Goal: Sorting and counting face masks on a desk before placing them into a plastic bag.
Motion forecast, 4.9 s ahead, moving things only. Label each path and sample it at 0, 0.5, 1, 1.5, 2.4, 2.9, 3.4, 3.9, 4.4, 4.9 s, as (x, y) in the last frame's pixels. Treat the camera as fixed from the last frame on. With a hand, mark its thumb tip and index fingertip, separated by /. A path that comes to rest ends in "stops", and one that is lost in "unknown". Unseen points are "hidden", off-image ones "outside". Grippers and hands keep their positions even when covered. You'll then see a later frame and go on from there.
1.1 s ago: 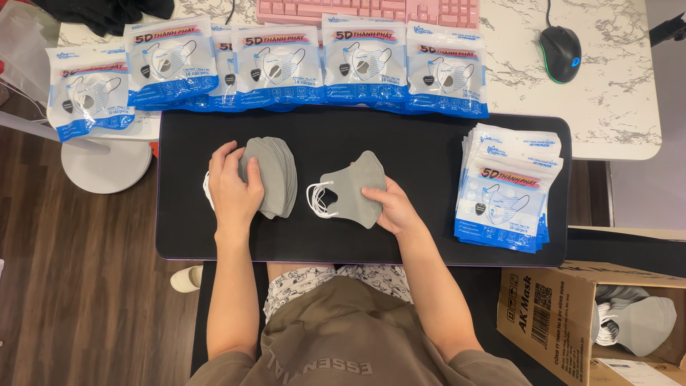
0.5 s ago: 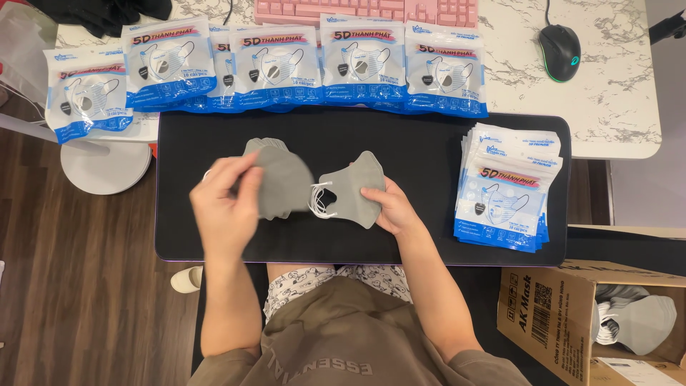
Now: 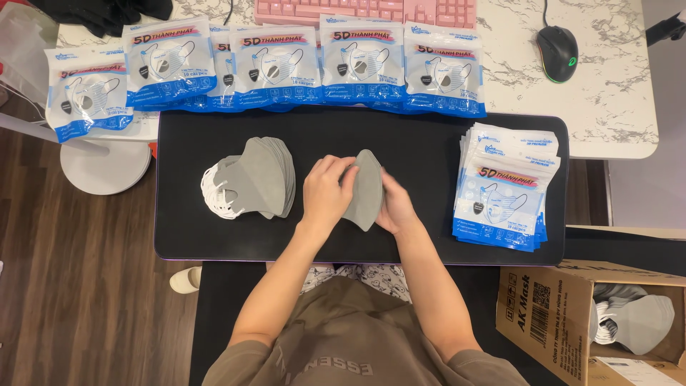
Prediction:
grey face mask: (255, 177) (255, 177) (255, 177) (255, 177) (257, 177) (261, 177) (363, 187) stops
left hand: (354, 166)/(353, 161) (352, 165)/(351, 162) (285, 154)/(278, 141) (248, 157)/(244, 147) (247, 157)/(242, 150) (245, 157)/(241, 160) (364, 161)/(364, 151) (370, 157)/(367, 149) (290, 154)/(282, 143) (250, 156)/(244, 145)
right hand: (376, 174)/(360, 170) (361, 187)/(356, 174) (359, 187)/(356, 175) (358, 188)/(356, 175) (371, 181)/(367, 165) stops

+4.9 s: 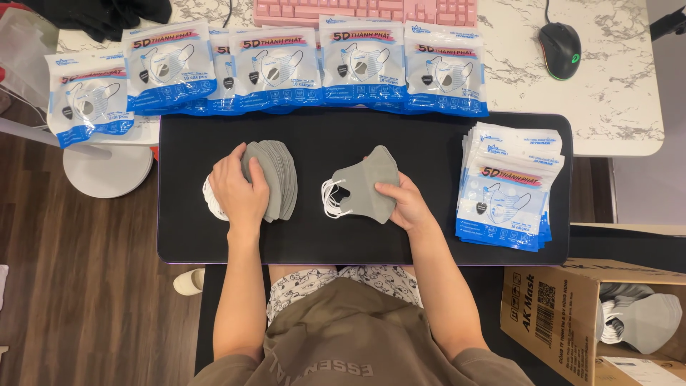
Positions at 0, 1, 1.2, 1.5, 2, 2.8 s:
grey face mask: (263, 181) (263, 185) (313, 196) (369, 188) stops
left hand: (251, 158)/(245, 147) (244, 169)/(245, 164) (305, 176)/(305, 161) (375, 165)/(371, 154) (375, 160)/(372, 151) (256, 159)/(252, 142)

